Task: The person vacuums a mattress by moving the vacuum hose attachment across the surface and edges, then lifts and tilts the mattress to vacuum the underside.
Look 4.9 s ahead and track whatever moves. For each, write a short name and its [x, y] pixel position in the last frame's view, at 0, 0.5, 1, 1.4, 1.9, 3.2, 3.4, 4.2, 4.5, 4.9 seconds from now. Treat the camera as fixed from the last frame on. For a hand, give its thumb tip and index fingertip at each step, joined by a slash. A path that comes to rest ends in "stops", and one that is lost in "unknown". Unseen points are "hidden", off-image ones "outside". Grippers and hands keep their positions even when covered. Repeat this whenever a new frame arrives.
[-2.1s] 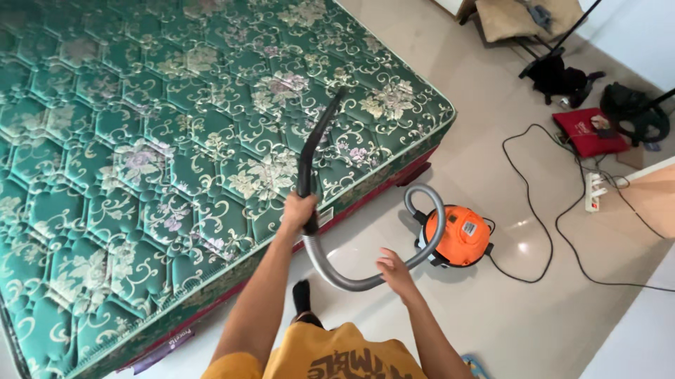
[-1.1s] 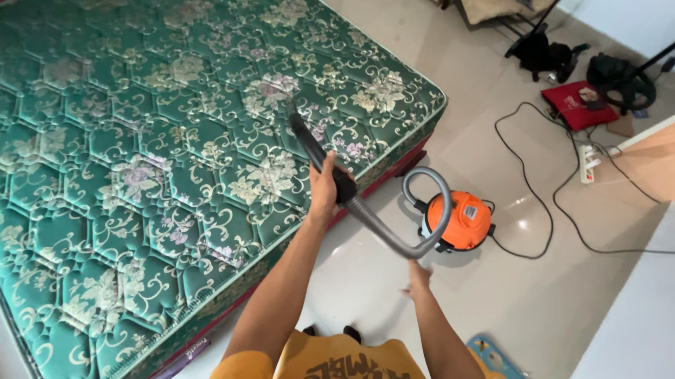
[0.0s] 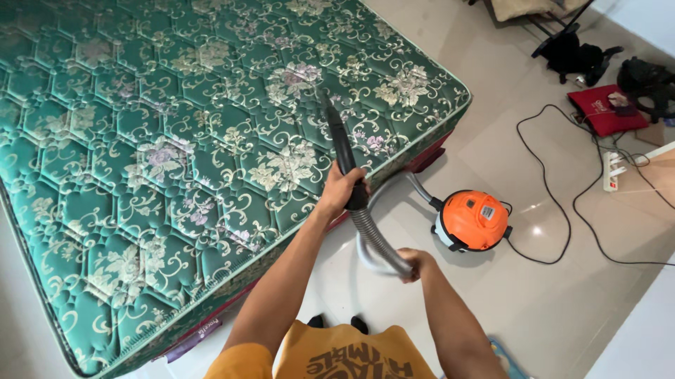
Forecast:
grey vacuum hose with black wand: [356, 195] [367, 199] [406, 179] [376, 209] [388, 223] [466, 309] [467, 315] [483, 326] [464, 328] [450, 348]
left hand: [363, 172]/[352, 165] [359, 170]/[365, 184] [325, 257]/[322, 235] [296, 209]/[297, 190] [350, 286]/[346, 271] [306, 326]/[300, 311] [309, 323]/[304, 310] [320, 288]/[310, 269] [311, 294]/[291, 270] [291, 280]/[293, 280]
right hand: [386, 271]/[387, 267] [358, 206]/[363, 191] [396, 161]/[399, 159] [369, 190]/[370, 200] [386, 199]/[392, 195] [462, 280]/[466, 274] [463, 284]/[467, 279] [478, 290]/[482, 285] [462, 298]/[467, 292] [447, 318]/[452, 310]

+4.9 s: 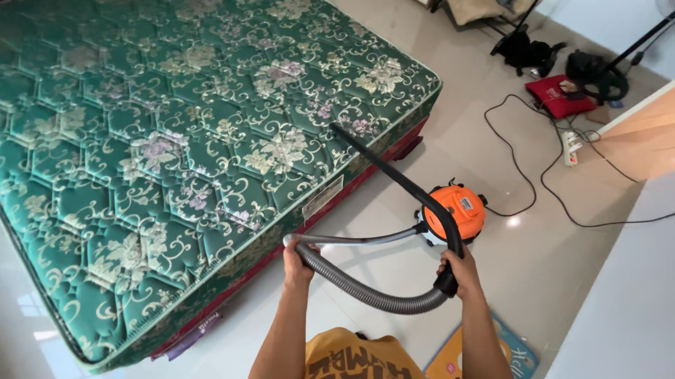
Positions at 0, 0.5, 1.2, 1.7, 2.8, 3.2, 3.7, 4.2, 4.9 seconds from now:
grey vacuum hose with black wand: [448, 280] [454, 295] [444, 307] [391, 284] [334, 167] [353, 137] [373, 132] [367, 133] [322, 174]
left hand: [298, 236]/[300, 238] [301, 234]/[302, 236] [299, 240]/[301, 244] [289, 268]/[277, 257] [327, 173]/[326, 160] [346, 140]/[343, 133] [371, 137]/[362, 141] [367, 138]/[363, 131] [330, 153]/[329, 158]
right hand: [443, 254]/[448, 248] [453, 267]/[459, 263] [444, 275]/[456, 263] [386, 257]/[389, 243] [334, 142]/[338, 142] [352, 112]/[361, 110] [370, 105]/[374, 106] [363, 106]/[365, 109] [307, 207]/[309, 197]

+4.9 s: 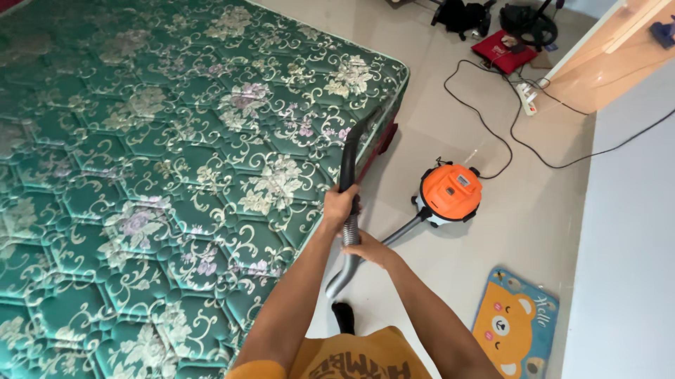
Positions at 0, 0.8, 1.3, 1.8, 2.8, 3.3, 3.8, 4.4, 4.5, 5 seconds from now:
grey vacuum hose with black wand: [350, 211] [280, 285] [255, 337] [309, 277] [365, 175] [382, 150] [367, 185] [332, 270] [325, 287] [286, 375]
left hand: [356, 188]/[354, 192] [276, 271]/[277, 272] [253, 322]/[255, 322] [307, 260]/[311, 264] [366, 159]/[366, 165] [383, 134]/[382, 141] [366, 168]/[366, 175] [330, 253]/[334, 255] [322, 269]/[326, 274] [280, 358]/[286, 361]
right hand: [345, 250]/[340, 237] [436, 303]/[446, 288] [411, 315]/[416, 299] [467, 269]/[497, 267] [534, 234]/[524, 235] [536, 239]/[523, 239] [539, 228]/[528, 232] [510, 243]/[508, 246] [507, 251]/[513, 247] [470, 294]/[479, 277]

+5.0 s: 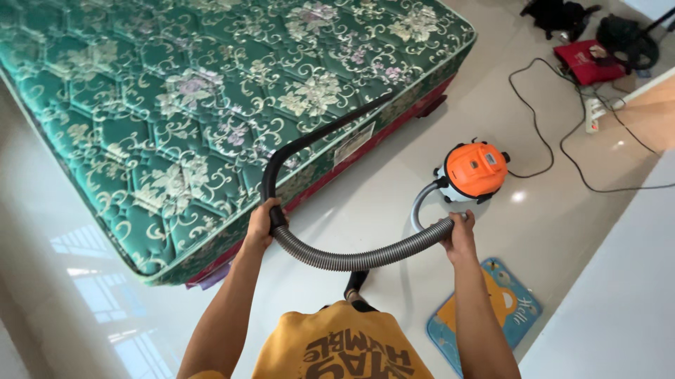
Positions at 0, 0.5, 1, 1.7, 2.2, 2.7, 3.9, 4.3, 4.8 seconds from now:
grey vacuum hose with black wand: [276, 217] [249, 255] [286, 265] [394, 239] [428, 246] [465, 252] [594, 177] [621, 174] [640, 163]
orange canister vacuum cleaner: [474, 171] [474, 171] [474, 171] [474, 171] [474, 171] [474, 171] [474, 171] [474, 171] [492, 170]
left hand: [276, 199]/[280, 206] [247, 238]/[250, 243] [286, 248]/[287, 250] [407, 220]/[390, 214] [432, 262]/[418, 252] [466, 310]/[446, 290] [497, 270]/[476, 260] [520, 249]/[501, 243] [507, 203]/[501, 195]
right hand: [452, 214]/[467, 209] [412, 211]/[427, 204] [449, 225]/[462, 215] [465, 273]/[463, 267] [425, 237]/[438, 208] [466, 202]/[479, 180] [565, 146]/[562, 135] [588, 145]/[580, 134] [609, 140]/[594, 124]

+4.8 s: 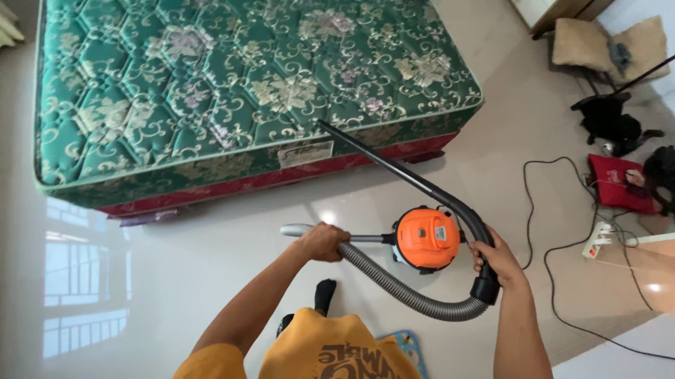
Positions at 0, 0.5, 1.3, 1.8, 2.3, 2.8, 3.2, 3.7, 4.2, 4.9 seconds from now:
grey vacuum hose with black wand: [486, 284] [517, 240] [577, 159] [548, 145] [588, 149] [550, 133] [490, 124] [474, 109] [520, 104] [437, 80]
orange canister vacuum cleaner: [426, 239] [447, 222] [431, 232] stops
left hand: [340, 256]/[344, 246] [359, 215]/[355, 202] [412, 229]/[408, 219] [415, 239]/[408, 231] [436, 231]/[431, 223] [416, 230]/[409, 222] [380, 222]/[374, 214] [363, 223]/[355, 215] [401, 182]/[394, 176] [382, 197]/[372, 193]
right hand: [472, 244]/[473, 223] [497, 207]/[497, 185] [537, 142]/[525, 130] [508, 133]/[490, 112] [546, 131]/[533, 119] [509, 119]/[495, 105] [453, 115]/[438, 95] [438, 102]/[419, 84] [485, 97]/[469, 82] [402, 77]/[384, 66]

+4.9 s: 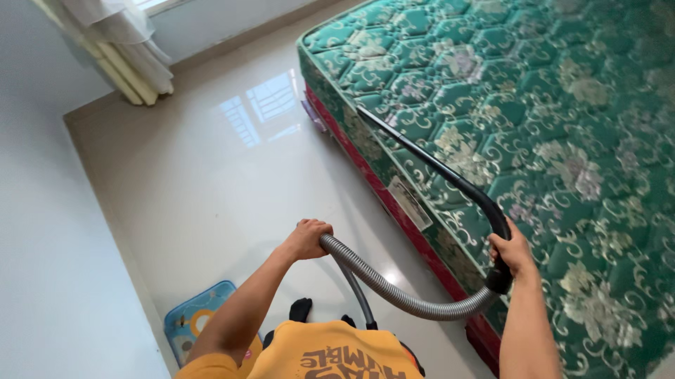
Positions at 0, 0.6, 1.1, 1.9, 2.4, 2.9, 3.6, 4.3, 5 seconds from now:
grey vacuum hose with black wand: [500, 276] [471, 204] [472, 216] [419, 164] [418, 141] [423, 135] [412, 140] [359, 157] [391, 116]
left hand: [329, 249]/[329, 239] [324, 243]/[320, 231] [319, 211]/[314, 188] [298, 170]/[306, 177] [303, 158]/[305, 164] [308, 153]/[309, 163] [300, 160]/[289, 165] [255, 155]/[251, 161] [281, 163]/[271, 165]
right hand: [489, 236]/[493, 214] [456, 166]/[466, 145] [458, 177]/[467, 154] [402, 130]/[412, 106] [410, 109]/[416, 91] [415, 106]/[420, 96] [403, 107]/[408, 103] [364, 126]/[372, 124] [399, 79]/[401, 75]

